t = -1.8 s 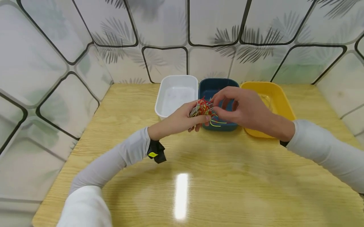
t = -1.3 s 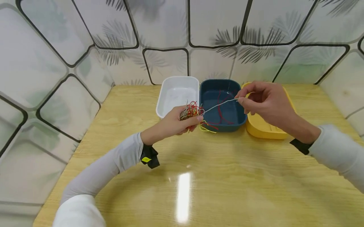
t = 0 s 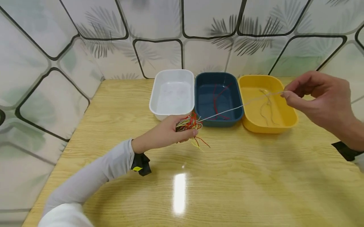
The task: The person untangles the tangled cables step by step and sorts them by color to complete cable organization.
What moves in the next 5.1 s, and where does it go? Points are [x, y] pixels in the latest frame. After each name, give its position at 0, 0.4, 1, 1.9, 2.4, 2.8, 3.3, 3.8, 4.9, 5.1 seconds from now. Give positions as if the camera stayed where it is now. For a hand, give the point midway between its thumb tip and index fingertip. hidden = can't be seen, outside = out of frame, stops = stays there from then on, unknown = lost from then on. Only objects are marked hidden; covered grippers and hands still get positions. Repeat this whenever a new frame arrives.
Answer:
tangled bundle of colored cables: [189, 124] [174, 117] [181, 118] [180, 113] [189, 118] [201, 126] [202, 128] [196, 132] [191, 133] [190, 135]
thin white cable: [243, 105] [326, 62] [292, 109] [268, 104] hidden hidden hidden hidden hidden hidden
thin red cable: hidden hidden hidden hidden hidden [206, 117] [211, 120] [218, 122] [229, 117] [228, 118]
left hand: [196, 130] [182, 126] [187, 125] [188, 122] [197, 128] [208, 133] [209, 135] [201, 138] [198, 141] [193, 144]
right hand: [290, 92] [348, 62] [301, 96] [272, 113] [236, 120] [210, 113] [215, 120] [228, 118] [253, 111] [253, 111]

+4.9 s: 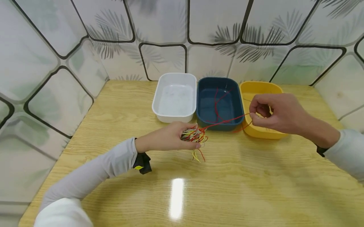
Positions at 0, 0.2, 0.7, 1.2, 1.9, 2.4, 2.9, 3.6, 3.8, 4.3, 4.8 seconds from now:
tangled bundle of colored cables: [193, 135] [192, 137] [186, 137] [169, 140] [183, 142] [187, 141] [196, 139] [197, 146] [197, 146] [191, 140] [186, 136]
thin red cable: [230, 120] [229, 122] [229, 120] [285, 87] [228, 100] [220, 107] [222, 110] stops
thin white cable: hidden hidden hidden hidden hidden hidden hidden [205, 139] [209, 137] [218, 131] [230, 116]
left hand: [199, 143] [194, 146] [185, 146] [171, 147] [184, 151] [188, 149] [199, 147] [203, 155] [201, 153] [194, 148] [190, 144]
right hand: [253, 115] [253, 116] [260, 115] [305, 88] [242, 99] [224, 115] [205, 135] [206, 142] [212, 137] [234, 125] [261, 106]

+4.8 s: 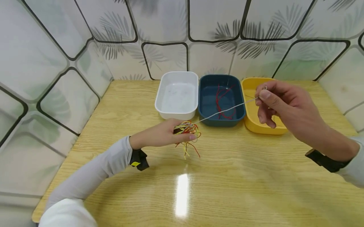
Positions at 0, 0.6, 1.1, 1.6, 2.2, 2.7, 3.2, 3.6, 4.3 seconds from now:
tangled bundle of colored cables: [187, 131] [174, 123] [173, 124] [176, 125] [179, 126] [179, 126] [192, 128] [201, 133] [204, 146]
thin white cable: [229, 109] [258, 61] [275, 84] [266, 106] [262, 110] hidden hidden hidden hidden
left hand: [191, 138] [184, 123] [182, 127] [183, 131] [185, 131] [186, 131] [196, 136] [206, 141] [210, 152]
right hand: [259, 99] [313, 59] [297, 75] [272, 108] [266, 111] [256, 106] [220, 121] [208, 128] [209, 140]

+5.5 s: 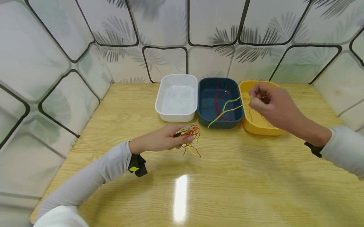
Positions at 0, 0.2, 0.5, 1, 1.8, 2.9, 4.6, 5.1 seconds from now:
tangled bundle of colored cables: [189, 134] [182, 135] [180, 121] [180, 125] [184, 122] [190, 127] [186, 122] [182, 125]
thin yellow cable: [230, 108] [255, 84] [252, 78] [213, 87] [185, 103] stops
thin white cable: hidden hidden hidden hidden hidden [192, 120] [213, 79] [260, 64]
left hand: [190, 141] [185, 140] [184, 128] [185, 129] [189, 129] [196, 130] [189, 129] [187, 130]
right hand: [257, 94] [273, 83] [272, 81] [225, 88] [193, 103] [193, 118] [242, 60] [281, 55]

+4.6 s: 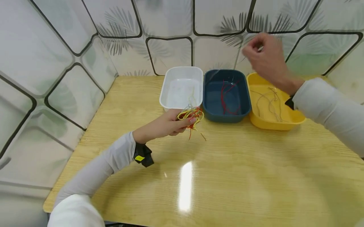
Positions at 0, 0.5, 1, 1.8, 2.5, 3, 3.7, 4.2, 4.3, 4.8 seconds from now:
tangled bundle of colored cables: [191, 116] [187, 120] [187, 117] [189, 122] [197, 123] [198, 126] [197, 128] [192, 124] stops
thin white cable: [219, 71] [271, 54] [278, 92] [271, 104] hidden hidden hidden hidden hidden hidden
thin white cable: hidden hidden hidden hidden hidden [201, 118] [204, 111] [210, 98] [212, 97] [220, 96]
left hand: [194, 123] [192, 125] [193, 122] [194, 127] [201, 129] [205, 131] [203, 132] [198, 127] [197, 127] [197, 130]
right hand: [251, 50] [295, 44] [290, 75] [273, 114] [226, 106] [205, 120] [210, 105] [222, 90] [224, 88] [237, 83]

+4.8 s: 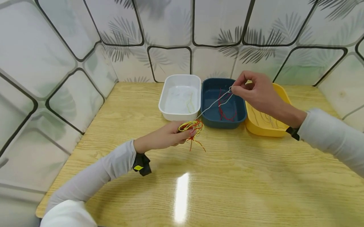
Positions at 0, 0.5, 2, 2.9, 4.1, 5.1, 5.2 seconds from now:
tangled bundle of colored cables: [192, 127] [188, 134] [189, 133] [198, 136] [195, 136] stops
thin white cable: [217, 101] [262, 79] [264, 111] hidden hidden hidden hidden
thin white cable: hidden hidden hidden [202, 130] [225, 113] [235, 109] [241, 108]
left hand: [195, 132] [191, 140] [191, 140] [200, 142] [195, 144] [195, 145] [193, 147]
right hand: [233, 88] [275, 75] [269, 111] [203, 130] [241, 106] [260, 98] unknown

